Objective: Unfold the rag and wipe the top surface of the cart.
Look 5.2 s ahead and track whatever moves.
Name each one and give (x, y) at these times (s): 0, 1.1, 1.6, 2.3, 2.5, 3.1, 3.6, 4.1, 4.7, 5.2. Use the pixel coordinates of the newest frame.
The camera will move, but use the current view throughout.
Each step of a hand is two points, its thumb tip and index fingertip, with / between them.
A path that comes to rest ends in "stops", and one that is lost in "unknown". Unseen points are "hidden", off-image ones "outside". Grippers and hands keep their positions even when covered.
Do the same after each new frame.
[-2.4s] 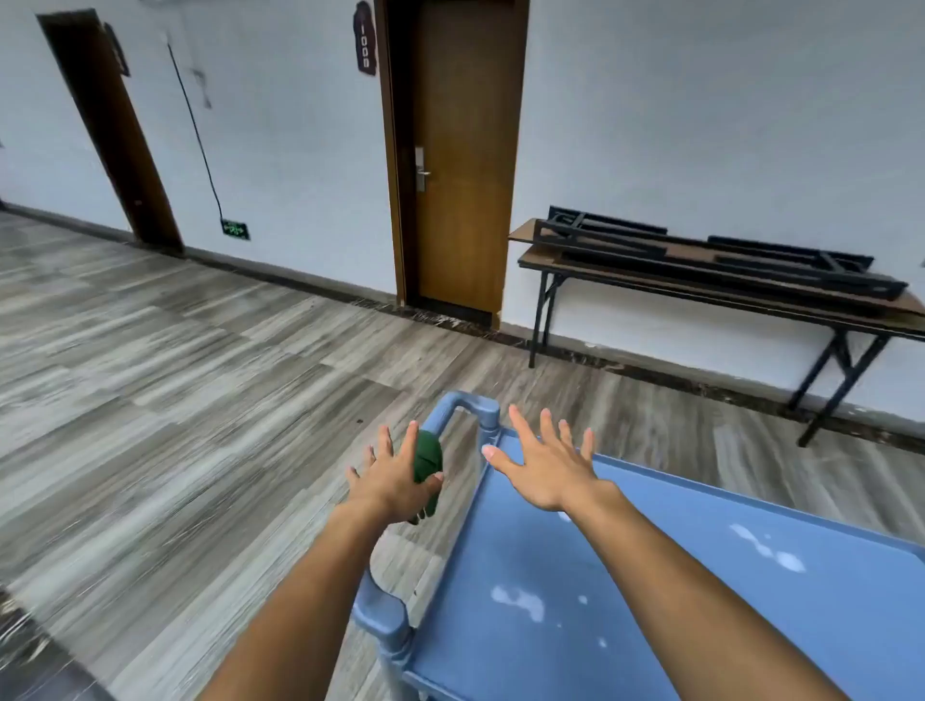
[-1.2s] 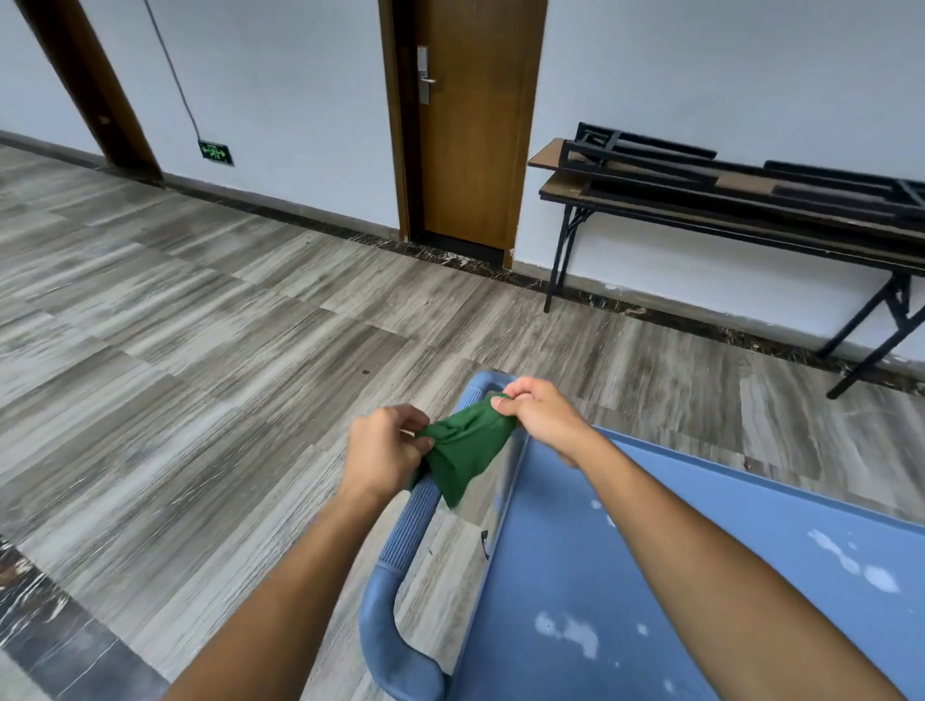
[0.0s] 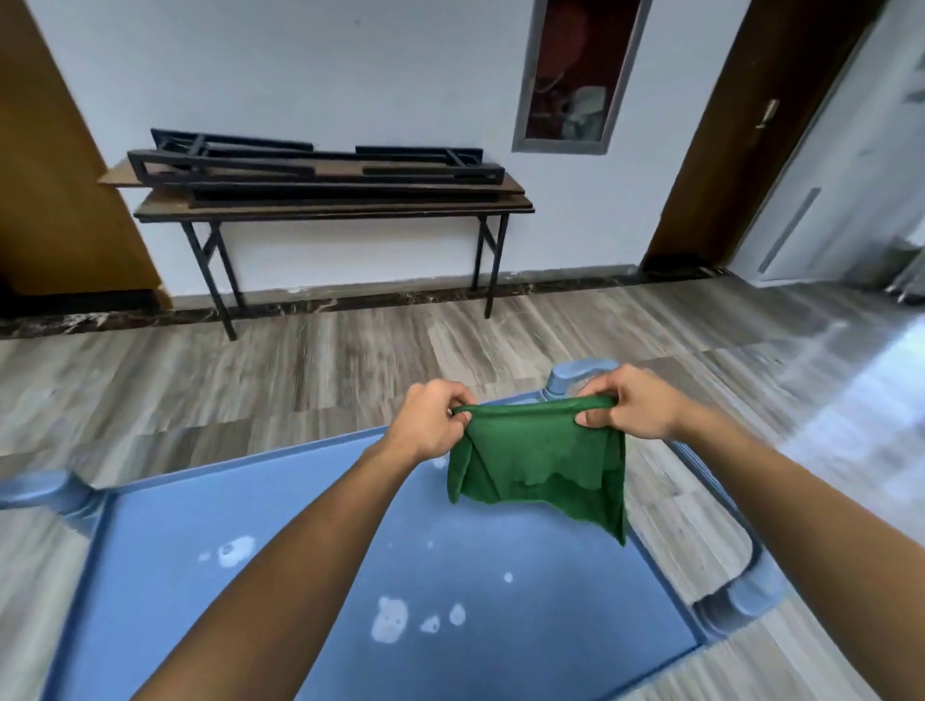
green cloth rag: (539, 457) (543, 474) (578, 559) (534, 504) (571, 595) (501, 467) (532, 561) (512, 509) (494, 512) (531, 592)
left hand: (462, 413)/(474, 414) (431, 539)/(395, 473) stops
right hand: (580, 422)/(574, 418) (520, 485)/(524, 451) (546, 572)/(548, 531) (503, 513)/(506, 480) (540, 620)/(543, 570) (461, 464)/(466, 437) (501, 583)/(499, 537) (473, 509)/(475, 475) (459, 532)/(459, 492) (487, 610)/(487, 561)

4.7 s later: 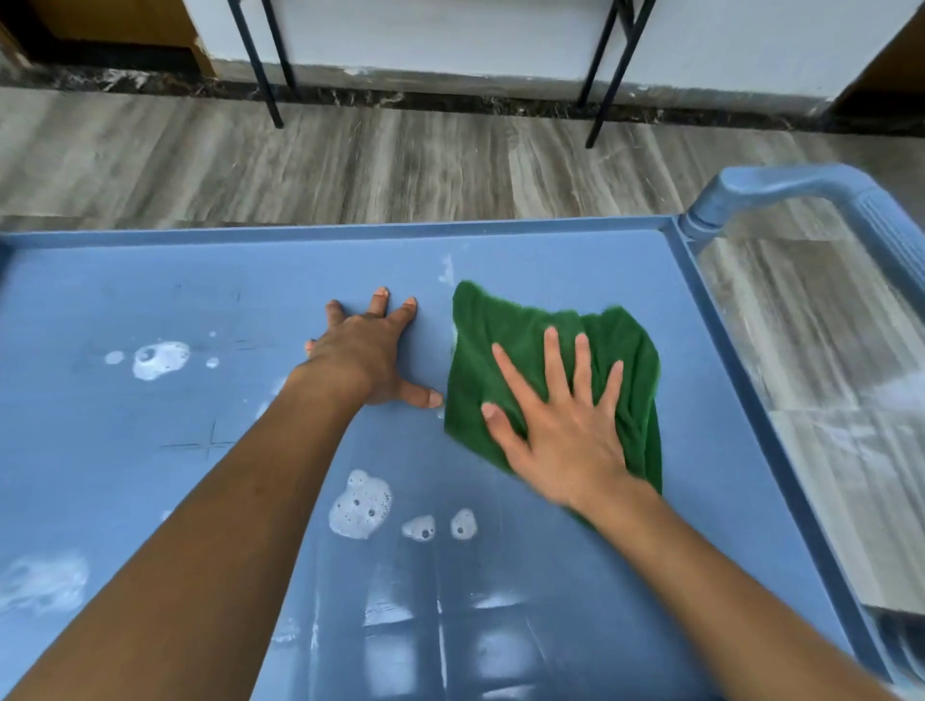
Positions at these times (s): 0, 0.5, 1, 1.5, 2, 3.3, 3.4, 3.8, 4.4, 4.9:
green cloth rag: (554, 390) (587, 525) (519, 301) (513, 320) (540, 555) (470, 323) (476, 366) (497, 539) (467, 391) (451, 290)
left hand: (441, 405)/(412, 297) (439, 405)/(407, 298) (439, 406)/(409, 297) (365, 321)/(363, 291) (357, 326)/(359, 288) (343, 325)/(357, 293) (343, 325)/(357, 293) (340, 326)/(355, 294) (334, 322)/(355, 295) (322, 326)/(355, 298)
right hand: (490, 406)/(502, 346) (510, 532)/(525, 459) (444, 291)/(468, 248) (450, 315)/(469, 270) (470, 575)/(489, 499) (411, 329)/(428, 282) (416, 372)/(432, 319) (427, 565)/(447, 489) (398, 384)/(420, 327) (380, 287)/(401, 245)

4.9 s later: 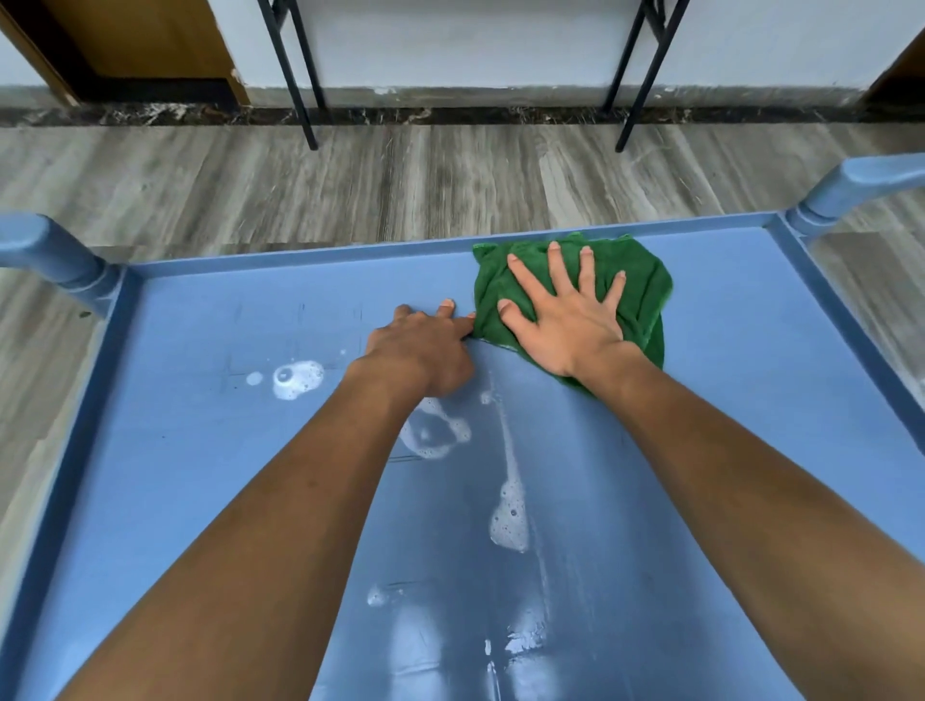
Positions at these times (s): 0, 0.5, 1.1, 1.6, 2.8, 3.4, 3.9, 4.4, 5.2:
green cloth rag: (572, 301) (589, 429) (638, 571) (602, 603) (497, 303) (547, 610) (490, 392) (453, 302) (497, 605)
left hand: (455, 343)/(477, 313) (451, 350)/(474, 312) outside/(370, 560) outside/(362, 667) outside/(401, 610) outside/(396, 604) outside/(394, 603) (259, 477)/(249, 410) (259, 481)/(265, 423)
right hand: (502, 302)/(513, 258) (526, 463)/(511, 403) (567, 609)/(558, 530) (548, 679)/(554, 574) (446, 326)/(463, 279) (506, 665)/(516, 574) (438, 405)/(447, 352) (400, 313)/(411, 269) (420, 633)/(465, 551)

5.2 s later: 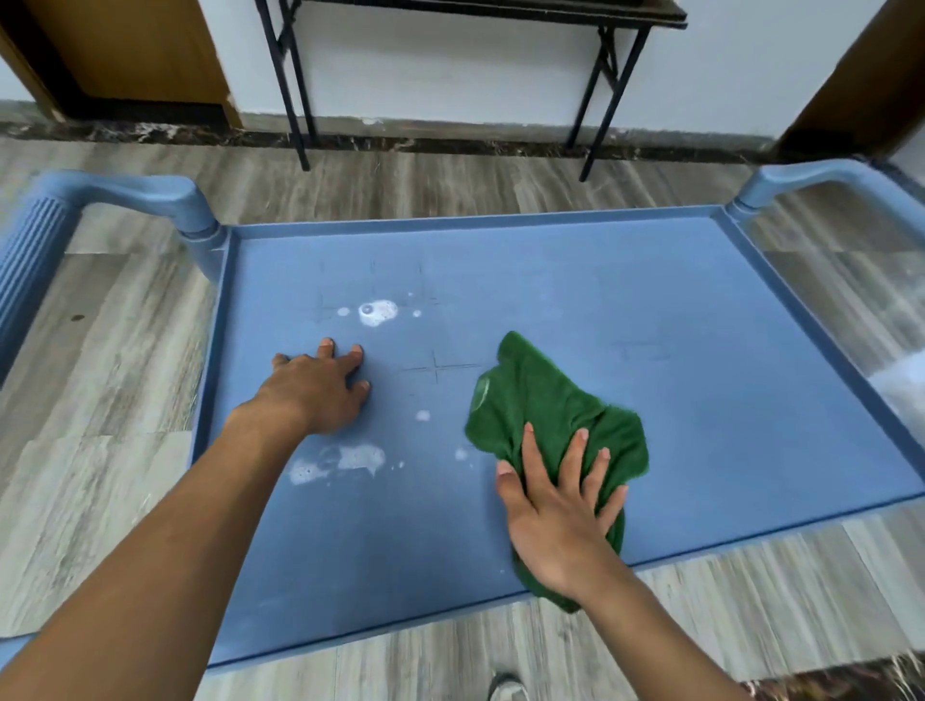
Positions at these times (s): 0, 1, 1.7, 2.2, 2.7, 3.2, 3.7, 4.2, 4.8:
green cloth rag: (555, 448) (469, 272) (498, 424) (498, 445) (437, 285) (439, 310) (468, 477) (441, 390) (397, 279)
left hand: (363, 380)/(356, 346) (361, 384)/(359, 343) (352, 384)/(358, 345) (353, 383)/(358, 345) (351, 387)/(355, 347) (348, 386)/(356, 347) (344, 388)/(356, 350) (347, 390)/(356, 351) (323, 396)/(330, 349)
right hand: (503, 468)/(525, 421) (436, 263)/(425, 240) (464, 439)/(454, 391) (457, 447)/(455, 392) (402, 279)/(394, 247) (410, 318)/(401, 281) (431, 512)/(423, 452) (410, 393)/(401, 343) (368, 280)/(354, 246)

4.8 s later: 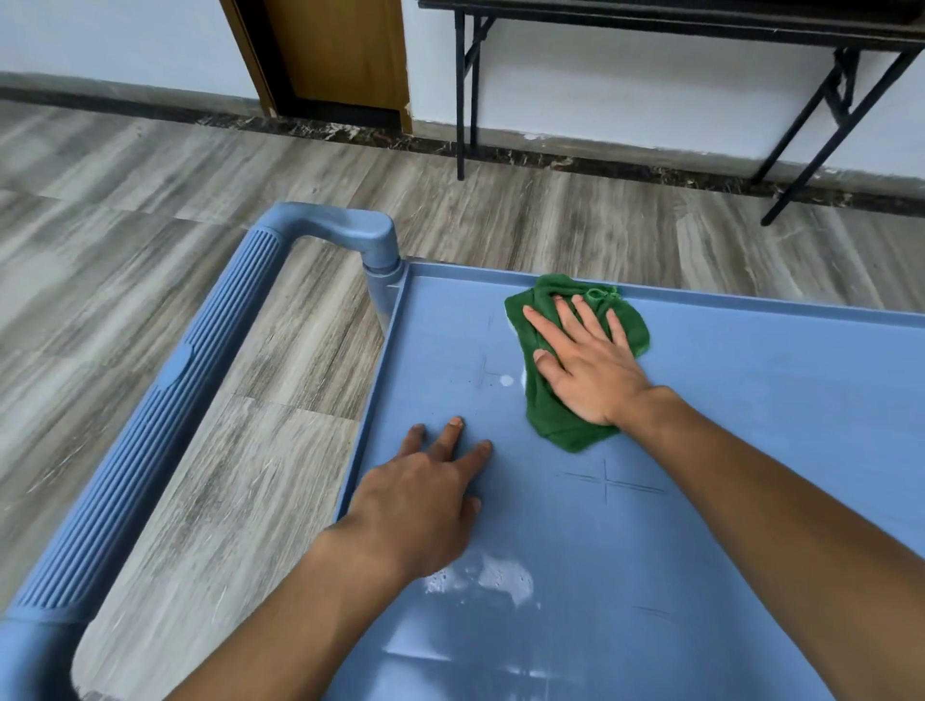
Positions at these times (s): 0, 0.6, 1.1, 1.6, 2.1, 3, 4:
green cloth rag: (572, 354) (586, 508) (582, 644) (562, 386) (469, 365) (470, 390) (549, 638)
left hand: (475, 493)/(490, 433) (433, 495)/(481, 441) (414, 518)/(461, 461) (410, 529)/(463, 455) (413, 533)/(465, 455) (503, 407)/(513, 362) (609, 596)/(541, 541)
right hand: (540, 350)/(531, 307) (555, 534)/(541, 462) (538, 657)/(538, 564) (529, 385)/(521, 334) (463, 396)/(407, 372) (740, 591)/(748, 514) (741, 586)/(751, 513)

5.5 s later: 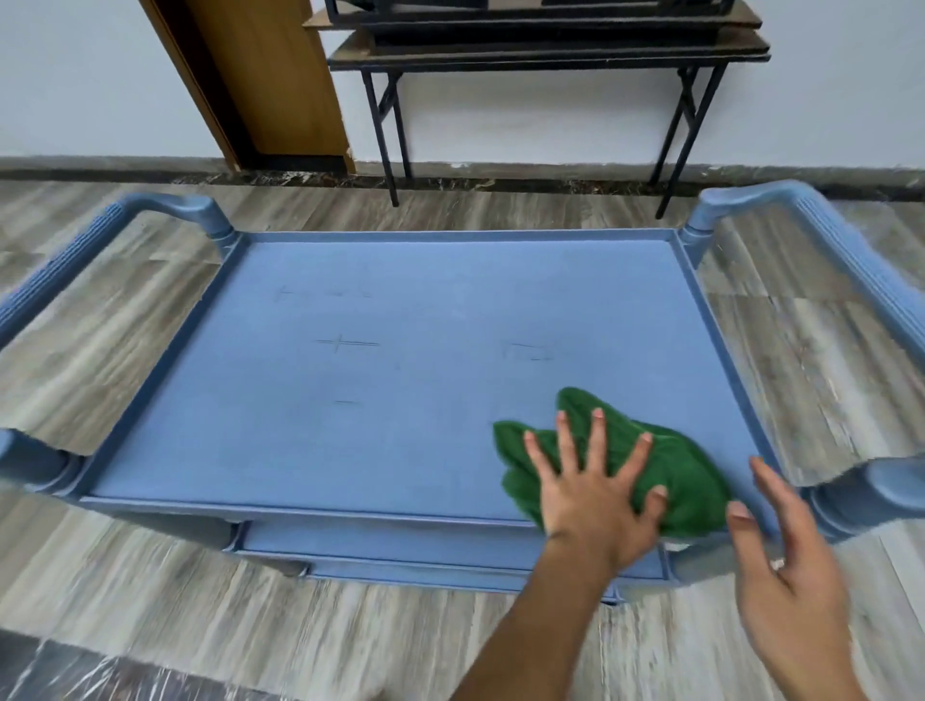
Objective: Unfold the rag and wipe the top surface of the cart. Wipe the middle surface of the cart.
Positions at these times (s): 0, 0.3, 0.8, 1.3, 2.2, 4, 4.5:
green cloth rag: (607, 467) (675, 468) (645, 471) (569, 575) (586, 525) (563, 529) (586, 380)
left hand: (663, 488)/(643, 431) (707, 505)/(698, 441) (492, 551)/(501, 502) (454, 563)/(467, 538) (491, 586)/(485, 524) (480, 541)/(480, 509) unknown
right hand: (736, 500)/(756, 457) (723, 512)/(722, 466) (596, 466)/(608, 444) (600, 574)/(587, 534) (579, 531)/(581, 502) (562, 549)/(561, 517) (581, 390)/(585, 367)

